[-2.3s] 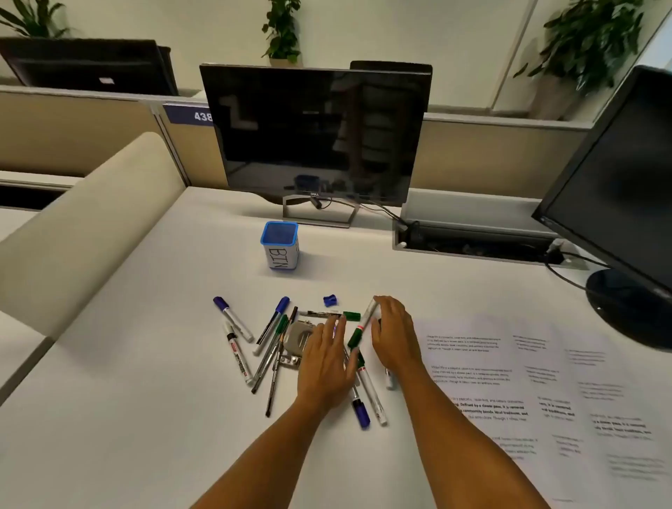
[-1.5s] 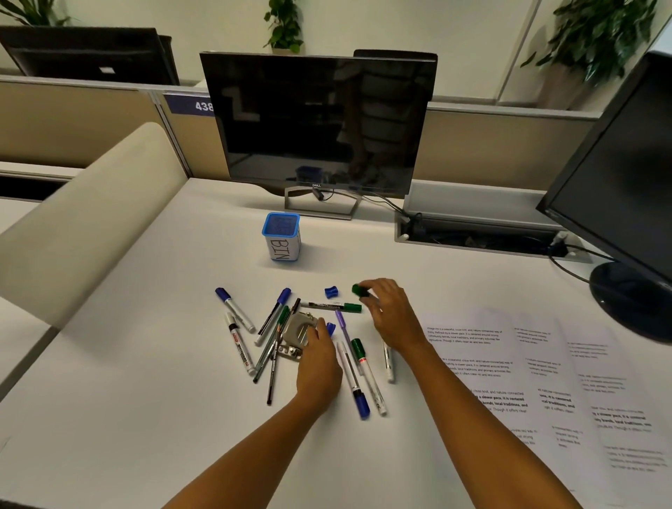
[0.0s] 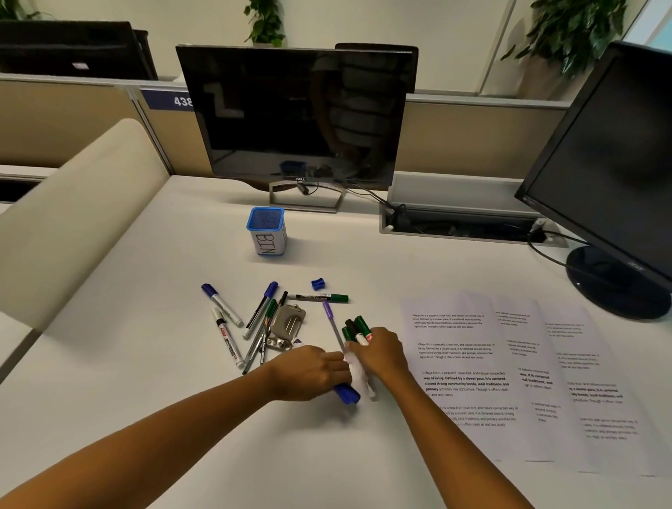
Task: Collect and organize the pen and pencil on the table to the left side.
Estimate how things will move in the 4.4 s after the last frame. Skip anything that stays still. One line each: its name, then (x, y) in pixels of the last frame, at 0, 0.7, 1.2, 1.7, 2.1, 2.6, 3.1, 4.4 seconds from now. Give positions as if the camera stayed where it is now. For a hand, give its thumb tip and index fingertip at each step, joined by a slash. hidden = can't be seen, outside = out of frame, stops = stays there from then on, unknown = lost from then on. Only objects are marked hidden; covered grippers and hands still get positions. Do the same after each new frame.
bunch of whiteboard markers: (357, 362) (330, 346) (314, 335) (315, 335) (318, 339) (293, 315) (204, 333) (179, 321)
left hand: (337, 381)/(346, 374) (315, 313)/(339, 325) (328, 317)/(318, 316) (340, 336)/(326, 322) (339, 337)/(325, 323) (303, 307)/(297, 303) (222, 320)/(215, 333) (186, 293)/(192, 305)
right hand: (347, 342)/(362, 347) (319, 335)/(331, 326) (312, 376)/(324, 326) (308, 349)/(309, 331) (316, 350)/(314, 336) (287, 364)/(310, 322) (292, 361)/(308, 328) (206, 329)/(204, 316)

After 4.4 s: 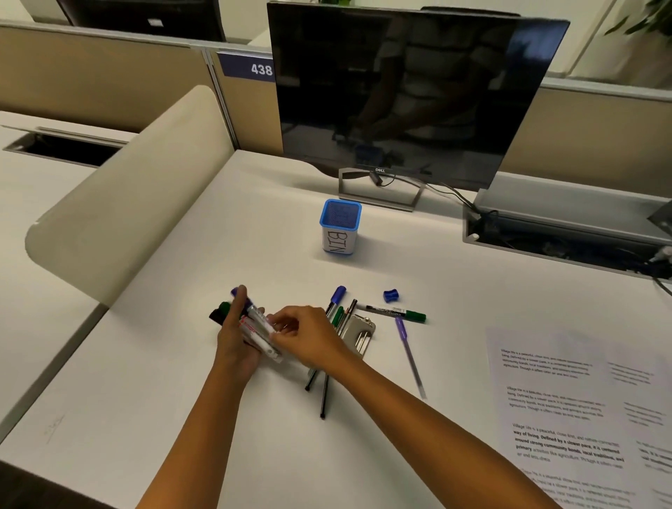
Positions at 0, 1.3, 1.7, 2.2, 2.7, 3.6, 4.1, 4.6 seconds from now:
bunch of whiteboard markers: (247, 325) (231, 299) (192, 283) (176, 272) (185, 280) (186, 281) (188, 271) (180, 290)
bunch of pens and pencils: (336, 313) (336, 313) (336, 313) (336, 313) (336, 313) (336, 313) (336, 313) (331, 337)
left hand: (254, 293)/(258, 306) (255, 306)/(249, 308) (198, 302)/(185, 292) (191, 284)/(157, 272) (216, 284)/(163, 271) (211, 287)/(171, 265) (217, 269)/(173, 253) (337, 314)/(326, 302)
right hand: (273, 338)/(271, 321) (253, 358)/(263, 305) (425, 301)/(427, 291) (431, 309)/(441, 300) (427, 308)/(439, 300) (426, 308)/(437, 300) (422, 311)/(429, 299) (410, 320)/(419, 305)

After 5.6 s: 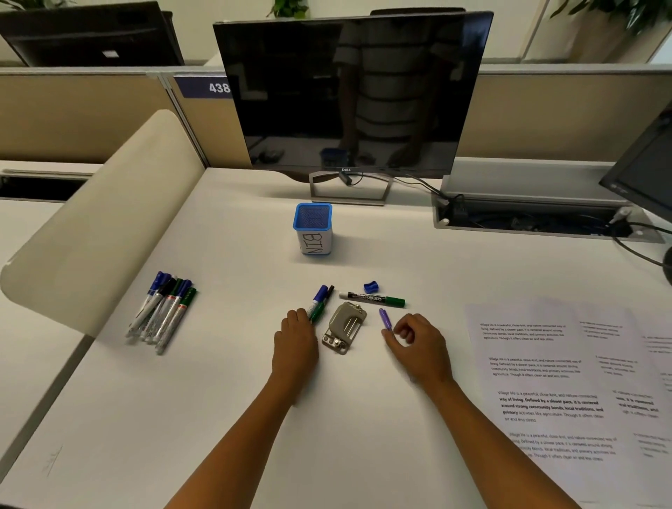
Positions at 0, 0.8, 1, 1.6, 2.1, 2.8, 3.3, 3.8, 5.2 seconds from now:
bunch of pens and pencils: (315, 311) (295, 324) (315, 332) (326, 322) (365, 328) (381, 342) (390, 349) (395, 316) (291, 283)
purple pen: (387, 322) (380, 319) (347, 312) (332, 343) hidden hidden hidden hidden hidden
left hand: (306, 328)/(305, 316) (306, 316)/(311, 317) (326, 305)/(330, 328) (340, 303)/(341, 315) (400, 323)/(390, 321) (415, 333)/(401, 330) (424, 338)/(403, 329) (412, 304)/(409, 304) (313, 274)/(301, 281)
right hand: (385, 332)/(396, 333) (382, 319)/(377, 322) (352, 316)/(345, 311) (324, 373)/(337, 332) (359, 350)/(351, 342) (400, 352)/(376, 354) unknown

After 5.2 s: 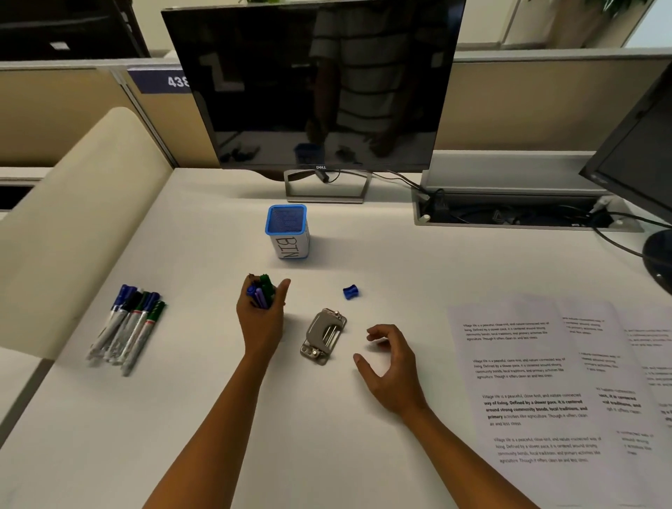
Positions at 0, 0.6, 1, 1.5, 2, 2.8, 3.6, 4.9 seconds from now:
bunch of pens and pencils: (261, 295) (260, 303) (195, 315) (195, 321) (180, 320) (178, 322) (172, 329) (172, 329)
blue pencil sharpener: (351, 292) (351, 292) (351, 292) (351, 292) (351, 292) (351, 292) (351, 291) (140, 320)
left hand: (287, 283)/(274, 291) (272, 297)/(259, 295) (199, 316)/(163, 309) (208, 321)/(168, 322) (193, 320)/(145, 310) (190, 326)/(143, 311) (356, 292)/(342, 274) (146, 322)/(132, 322)

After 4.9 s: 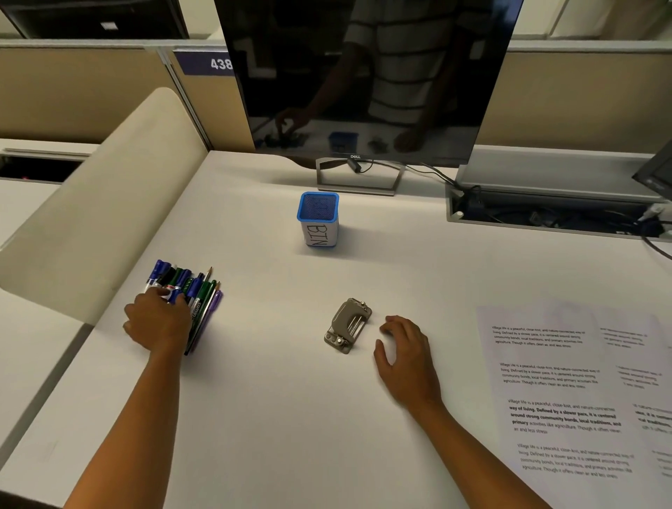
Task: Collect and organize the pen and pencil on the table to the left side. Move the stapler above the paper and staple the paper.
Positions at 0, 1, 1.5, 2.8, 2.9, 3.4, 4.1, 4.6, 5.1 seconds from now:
metal stapler (hole punch): (348, 324) (348, 324) (348, 324) (494, 288) (507, 282) (522, 243) (523, 238) (516, 240) (516, 240)
printed paper sheet: (554, 399) (554, 399) (554, 399) (554, 399) (554, 399) (554, 399) (554, 399) (554, 399) (544, 385)
left hand: (179, 297)/(166, 296) (361, 301)/(355, 291) (421, 349)/(403, 318) (492, 302)/(487, 266) (506, 293)/(506, 257) (511, 255)/(526, 225) (512, 254)/(526, 220) (516, 289)/(479, 256) (521, 337)/(475, 320)
right hand: (380, 345)/(382, 333) (443, 358)/(448, 339) (568, 416)/(602, 411) (560, 347)/(585, 335) (540, 319)/(565, 301) (515, 256)/(532, 236) (529, 249)/(535, 234) (574, 301)/(608, 286) (544, 369)/(616, 357)

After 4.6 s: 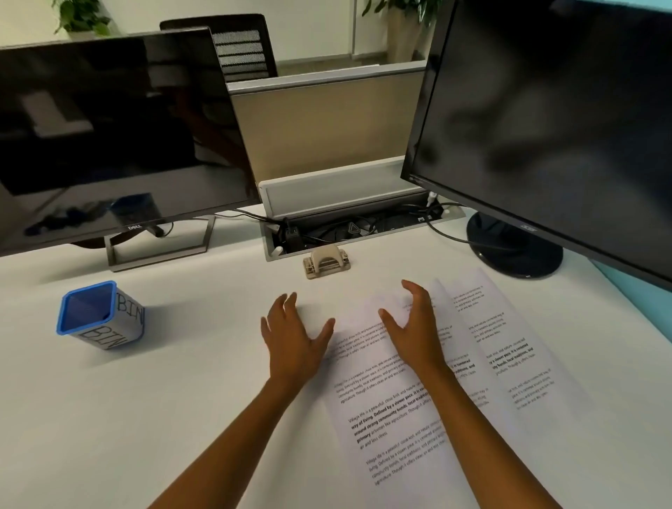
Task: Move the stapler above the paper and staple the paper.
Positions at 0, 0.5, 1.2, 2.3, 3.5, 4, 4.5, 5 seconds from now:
printed paper sheet: (391, 404) (376, 397) (384, 409) (293, 426) (246, 460) (243, 483) (281, 479) (327, 432)
printed paper sheet: (460, 352) (460, 352) (460, 352) (420, 368) (313, 420) (308, 417) (345, 408) (342, 420)
printed paper sheet: (509, 352) (509, 352) (509, 352) (509, 352) (509, 352) (449, 372) (421, 404) (382, 410)
left hand: (331, 316)/(294, 294) (345, 365)/(308, 361) (363, 406)/(355, 401) (256, 427)/(251, 417) (259, 417)/(263, 408) (259, 424)/(257, 409) (299, 408)/(297, 394) (316, 416)/(277, 401)
right hand: (380, 309)/(402, 284) (374, 387)/(426, 345) (379, 388)/(431, 347) (434, 385)/(475, 361) (358, 401)/(371, 382) (422, 384)/(444, 365) (429, 367)/(442, 371) (369, 420)/(410, 386)

